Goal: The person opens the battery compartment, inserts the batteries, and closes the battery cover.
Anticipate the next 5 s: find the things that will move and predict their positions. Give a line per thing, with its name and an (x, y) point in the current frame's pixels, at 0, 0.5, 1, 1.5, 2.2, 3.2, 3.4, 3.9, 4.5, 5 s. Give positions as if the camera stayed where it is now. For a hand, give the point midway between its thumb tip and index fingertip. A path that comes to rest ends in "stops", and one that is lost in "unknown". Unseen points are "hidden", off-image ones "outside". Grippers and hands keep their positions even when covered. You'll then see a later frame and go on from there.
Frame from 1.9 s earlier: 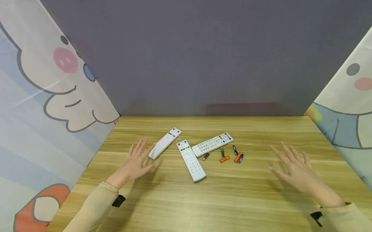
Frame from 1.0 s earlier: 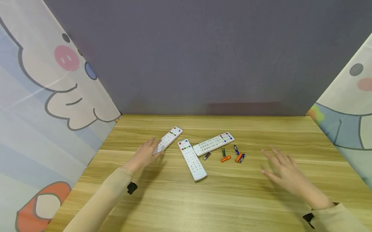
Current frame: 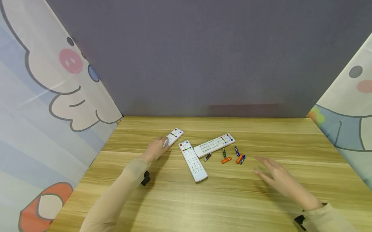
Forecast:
white remote control: (169, 142) (169, 142) (170, 142) (169, 143) (172, 142) (186, 144) (187, 145) (197, 146) (200, 148) (200, 149)
left hand: (166, 144) (168, 143) (168, 143) (168, 141) (172, 140) (183, 143) (184, 143) (192, 145) (195, 147) (196, 150)
right hand: (258, 166) (257, 167) (255, 169) (252, 170) (248, 171) (236, 173) (232, 174) (222, 177) (219, 172) (215, 171)

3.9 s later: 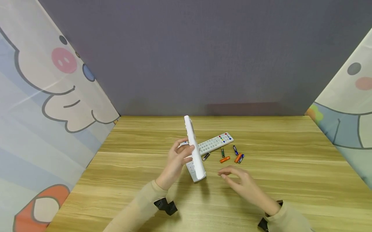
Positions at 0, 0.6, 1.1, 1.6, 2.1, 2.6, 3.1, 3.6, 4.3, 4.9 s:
white remote control: (195, 148) (198, 150) (198, 151) (200, 153) (201, 159) (202, 159) (202, 161) stops
left hand: (190, 146) (193, 148) (194, 150) (196, 151) (187, 145) (185, 146) (185, 148) (186, 150) stops
right hand: (221, 178) (217, 173) (213, 172) (211, 173) (213, 178) (214, 180) (215, 184) (214, 184) (210, 182) (208, 180)

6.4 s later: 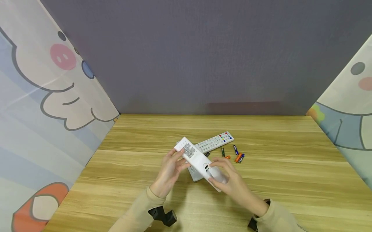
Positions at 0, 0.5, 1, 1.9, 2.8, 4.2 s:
white remote control: (200, 163) (199, 162) (199, 164) (197, 164) (184, 164) (185, 166)
white battery cover: (217, 175) (219, 174) (220, 173) (234, 160) (253, 160) (258, 168)
left hand: (182, 151) (181, 151) (182, 152) (178, 153) (165, 153) (165, 154)
right hand: (211, 178) (213, 175) (214, 172) (234, 163) (252, 162) (256, 172)

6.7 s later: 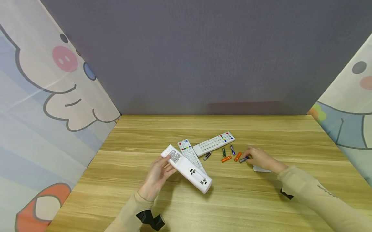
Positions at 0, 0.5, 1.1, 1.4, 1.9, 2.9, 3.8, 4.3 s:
white remote control: (187, 168) (187, 169) (189, 169) (190, 169) (193, 167) (199, 164) stops
blue battery: (244, 159) (245, 157) (242, 155) (238, 156) (231, 158) (221, 166) (218, 171) (217, 171)
left hand: (168, 157) (169, 158) (170, 157) (171, 157) (175, 155) (180, 152) (182, 153) (182, 153)
right hand: (246, 163) (248, 161) (245, 160) (242, 161) (235, 163) (224, 172) (219, 177) (218, 178)

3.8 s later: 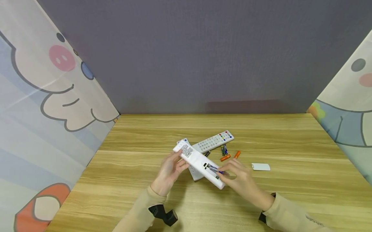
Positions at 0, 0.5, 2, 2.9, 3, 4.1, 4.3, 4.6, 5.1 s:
blue battery: (216, 170) (215, 170) (214, 172) (213, 175) (213, 174) (208, 176) stops
right hand: (218, 177) (216, 177) (221, 175) (219, 177) (220, 177) (228, 166) (229, 163) (230, 156) (230, 150)

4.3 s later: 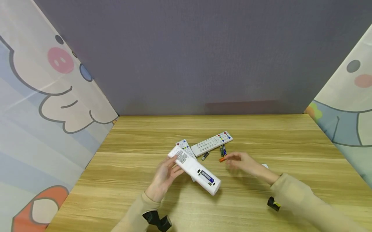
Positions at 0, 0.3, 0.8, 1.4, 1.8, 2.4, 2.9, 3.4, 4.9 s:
blue battery: (224, 150) (224, 150) (224, 150) (224, 150) (224, 149) (224, 148) (225, 148) (225, 148) (217, 166)
right hand: (228, 163) (229, 157) (229, 151) (226, 150) (226, 151) (227, 153) (229, 151) (231, 150) (223, 166)

